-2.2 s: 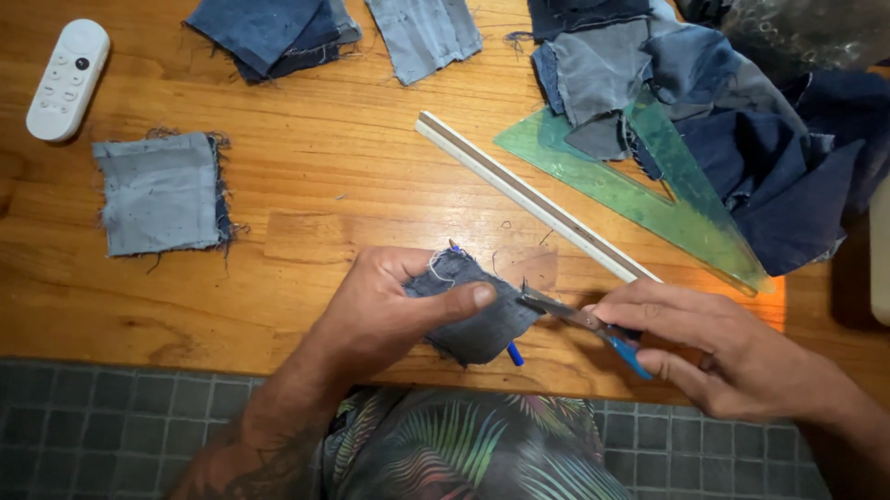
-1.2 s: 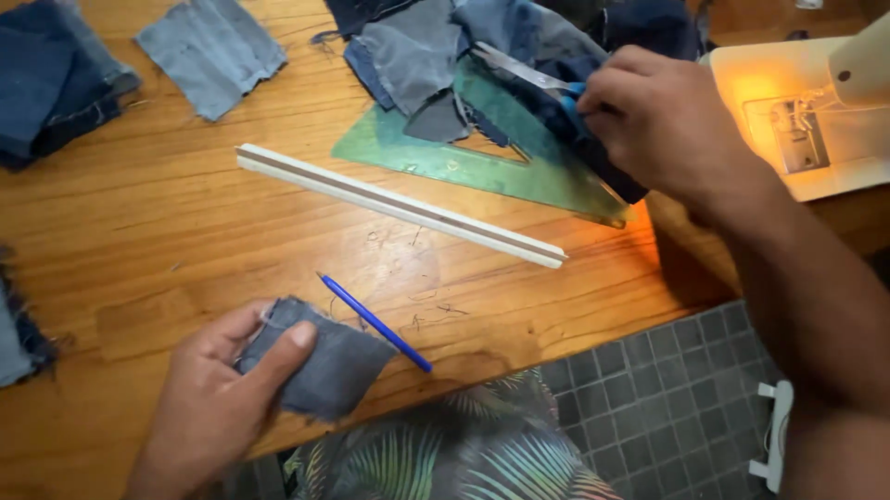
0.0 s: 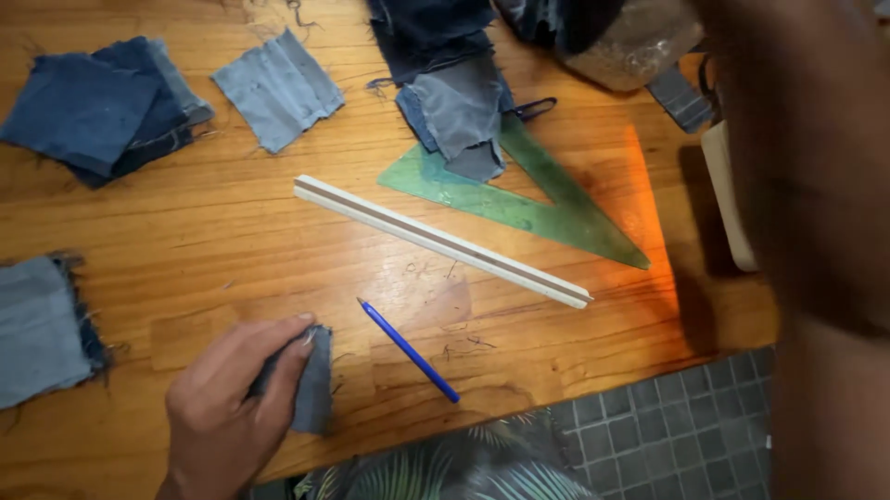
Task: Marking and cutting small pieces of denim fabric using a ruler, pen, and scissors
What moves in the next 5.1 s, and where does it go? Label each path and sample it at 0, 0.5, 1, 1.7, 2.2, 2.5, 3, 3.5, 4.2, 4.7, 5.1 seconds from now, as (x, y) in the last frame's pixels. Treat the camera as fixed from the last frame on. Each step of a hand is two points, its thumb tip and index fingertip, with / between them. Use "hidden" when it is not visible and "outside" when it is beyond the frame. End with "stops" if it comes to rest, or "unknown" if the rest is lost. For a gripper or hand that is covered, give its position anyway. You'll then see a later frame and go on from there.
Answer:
small grey-blue denim square: (303, 378) (302, 381) (332, 351) (356, 374) (359, 370) (361, 368) (365, 368) (365, 363) (379, 393) (381, 390) (379, 384)
small dark blue thread snips: (528, 108) (528, 108) (571, 132) (426, 346) (424, 331) (429, 335) (428, 329) (431, 306) (371, 359) (374, 350) (382, 342)
left hand: (301, 343)/(307, 326) (306, 349)/(289, 319) (344, 349)/(323, 319) (361, 356)/(369, 356) (370, 354)/(373, 360) (372, 353)/(377, 359) (373, 353)/(379, 355) (360, 344)/(368, 345) (363, 362)/(385, 385) (370, 359)/(388, 385) (369, 358)/(395, 369)

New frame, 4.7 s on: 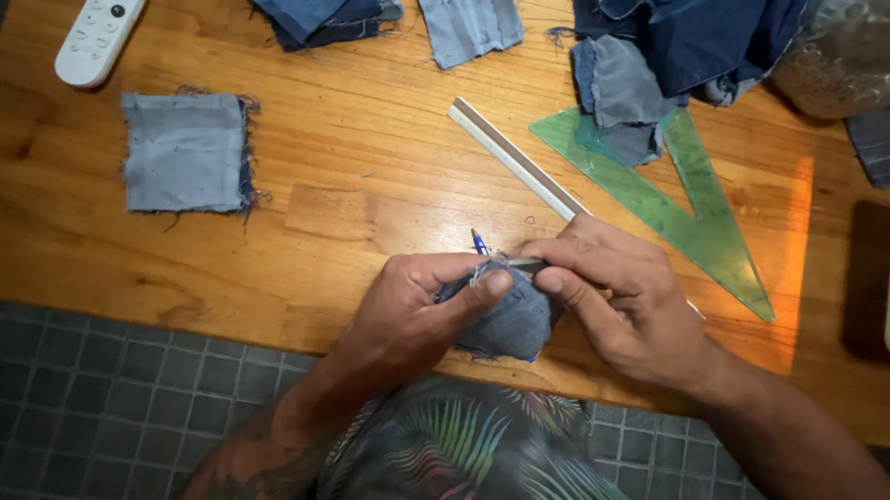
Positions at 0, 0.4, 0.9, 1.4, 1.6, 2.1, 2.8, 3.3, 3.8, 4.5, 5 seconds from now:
small grey-blue denim square: (501, 312) (500, 307) (513, 299) (492, 275) (490, 283) (497, 293) (502, 280) (493, 286) (503, 317) (495, 295) (491, 294)
small dark blue thread snips: (534, 264) (541, 260) (609, 222) (606, 236) (604, 242) (588, 248) (605, 232) (600, 246) (563, 243) (552, 214) (556, 256)
left hand: (505, 279)/(504, 313) (504, 278)/(514, 302) (521, 303)/(516, 283) (480, 251)/(496, 249) (479, 260)/(492, 263) (488, 267)/(502, 271) (509, 298)/(483, 256) (500, 274)/(502, 256) (516, 307)/(507, 306) (494, 263)/(497, 281) (498, 262)/(511, 266)
right hand: (545, 277)/(516, 254) (553, 277)/(525, 252) (543, 244)/(553, 249) (626, 212)/(594, 211) (613, 257)/(584, 250) (594, 265)/(581, 256) (550, 258)/(555, 261) (540, 274)/(547, 208) (502, 268)/(501, 257) (575, 206)/(522, 222) (553, 274)/(548, 239)

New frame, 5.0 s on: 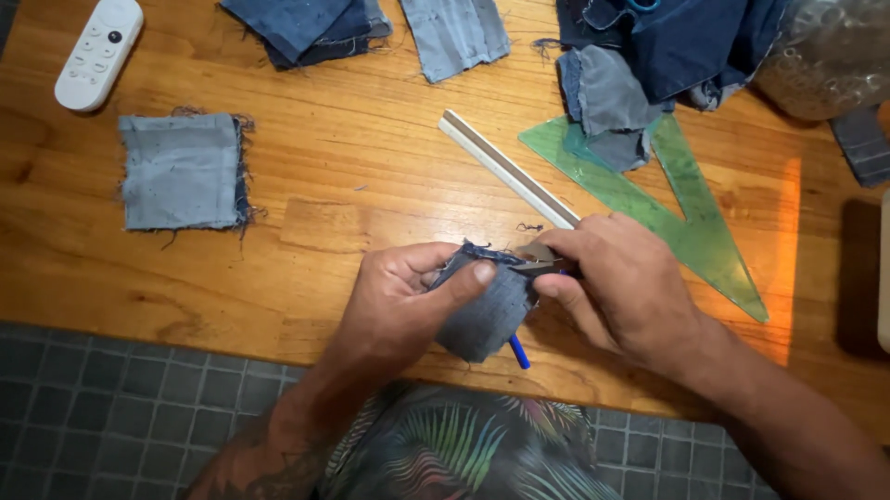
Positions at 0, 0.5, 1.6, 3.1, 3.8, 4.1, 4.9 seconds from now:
small grey-blue denim square: (483, 303) (489, 305) (494, 310) (485, 297) (416, 259) (414, 264) (455, 283)
small dark blue thread snips: (545, 264) (533, 259) (531, 264) (558, 234) (563, 263) (584, 256) (615, 256)
blue ballpoint pen: (516, 347) (516, 347) (516, 347) (516, 347) (516, 347) (516, 347) (608, 235)
left hand: (488, 271)/(501, 274) (495, 274)/(510, 274) (504, 282)/(502, 302) (493, 289)/(495, 283) (427, 288)/(435, 246) (457, 320)/(428, 215) (510, 398)/(482, 284)
right hand: (542, 281)/(537, 247) (539, 278)/(528, 249) (536, 277)/(542, 255) (521, 236)/(512, 237) (553, 269)/(562, 265) (567, 262)/(586, 248) (597, 263)/(623, 195)

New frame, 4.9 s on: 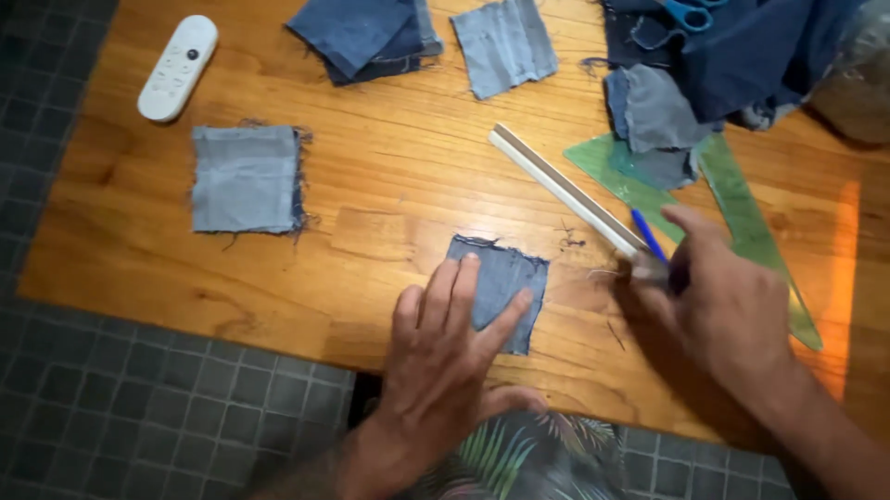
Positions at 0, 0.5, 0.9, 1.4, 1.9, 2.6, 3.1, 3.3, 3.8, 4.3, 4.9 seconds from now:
small grey-blue denim square: (496, 292) (516, 300) (506, 327) (506, 327) (506, 319) (515, 326) stops
small dark blue thread snips: (659, 272) (675, 266) (673, 370) (677, 380) (729, 348) (708, 377) (691, 358) (707, 330) (678, 294) (648, 256) (648, 256)
white triangular scale ruler: (609, 229) (637, 230) (606, 315) (593, 309) (649, 268) (613, 312) (598, 281) (589, 269) (575, 267) (575, 274) (563, 278)
blue ballpoint pen: (656, 250) (685, 249) (655, 338) (659, 353) (725, 317) (683, 348) (666, 334) (694, 299) (642, 226) (670, 266) (607, 287)
left hand: (551, 409)/(526, 294) (540, 435)/(539, 340) (498, 373)/(483, 344) (466, 296)/(461, 281) (570, 430)/(540, 317) (481, 327)/(464, 299) (478, 290)/(471, 280) (477, 289)/(471, 282) (477, 294)/(473, 288) (483, 306)/(477, 289) (482, 312)/(469, 279)
right hand: (639, 278)/(669, 211) (677, 266)/(676, 251) (655, 370)/(651, 326) (659, 389)/(652, 341) (721, 349)/(713, 309) (688, 381)/(670, 329) (675, 369)/(661, 323) (678, 328)/(665, 283) (638, 267)/(633, 254) (638, 297)/(637, 277) (591, 320)/(592, 298)

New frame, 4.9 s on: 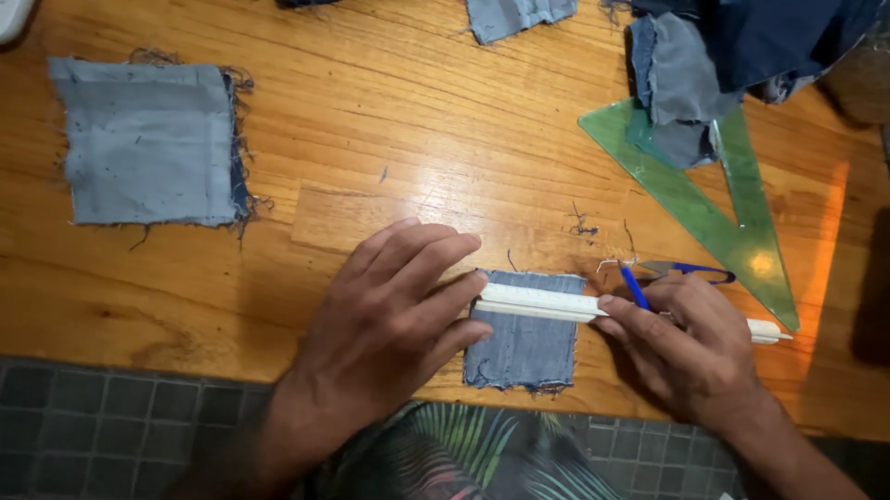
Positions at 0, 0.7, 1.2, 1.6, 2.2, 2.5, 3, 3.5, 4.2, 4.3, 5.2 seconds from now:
white triangular scale ruler: (629, 314) (633, 312) (646, 304) (643, 302) (643, 299) (644, 309) (630, 310) (643, 317) (643, 337) (664, 302) (645, 304)
blue ballpoint pen: (638, 296) (684, 338) (698, 296) (680, 303) (708, 265) (614, 297) (602, 284) (715, 340) (733, 383) (752, 361) (736, 356)
left hand: (491, 323)/(478, 287) (487, 299)/(482, 293) (493, 293)/(486, 289) (494, 294)/(489, 284) (494, 293)/(489, 282) (488, 296)/(483, 289) (485, 296)/(481, 289) (497, 321)/(497, 297) (480, 384)/(469, 335) (494, 374)/(479, 336) (524, 433)/(525, 358)
right hand: (602, 320)/(605, 298) (629, 333)/(641, 306) (617, 293)/(614, 290) (599, 297)/(603, 295) (622, 277)/(626, 276) (536, 298)/(531, 289) (529, 286)/(521, 276) (655, 331)/(656, 307) (681, 356)/(678, 369) (706, 345)/(714, 320) (695, 334)/(703, 310)

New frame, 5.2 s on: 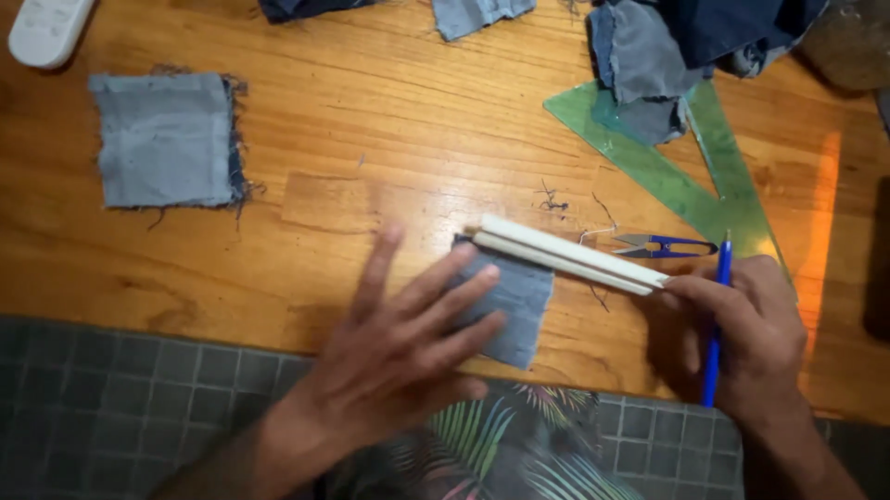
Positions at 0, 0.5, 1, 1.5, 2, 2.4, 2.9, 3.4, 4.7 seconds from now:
small grey-blue denim square: (498, 300) (476, 287) stops
white triangular scale ruler: (626, 274) (586, 290) (572, 281) (568, 277) (546, 265) (564, 266) (569, 270) (573, 272) (583, 287)
blue ballpoint pen: (718, 319) (646, 339) (642, 333) (641, 327) (619, 318) (595, 255) (589, 236) (568, 247) (641, 288)
left hand: (495, 387)/(496, 317) (424, 263)/(426, 241) (425, 249)/(426, 234) (427, 237)/(426, 228) (411, 228)/(412, 240) (417, 226)/(426, 231) (422, 227)/(428, 232) (429, 228)/(431, 229) (426, 244)/(436, 230)
right hand: (676, 301)/(683, 275) (610, 323)/(604, 294) (605, 324)/(602, 297) (597, 317)/(599, 292) (585, 299)/(581, 274) (556, 241)/(561, 237) (564, 234)/(555, 231) (538, 251)/(542, 239) (594, 316)/(594, 285)

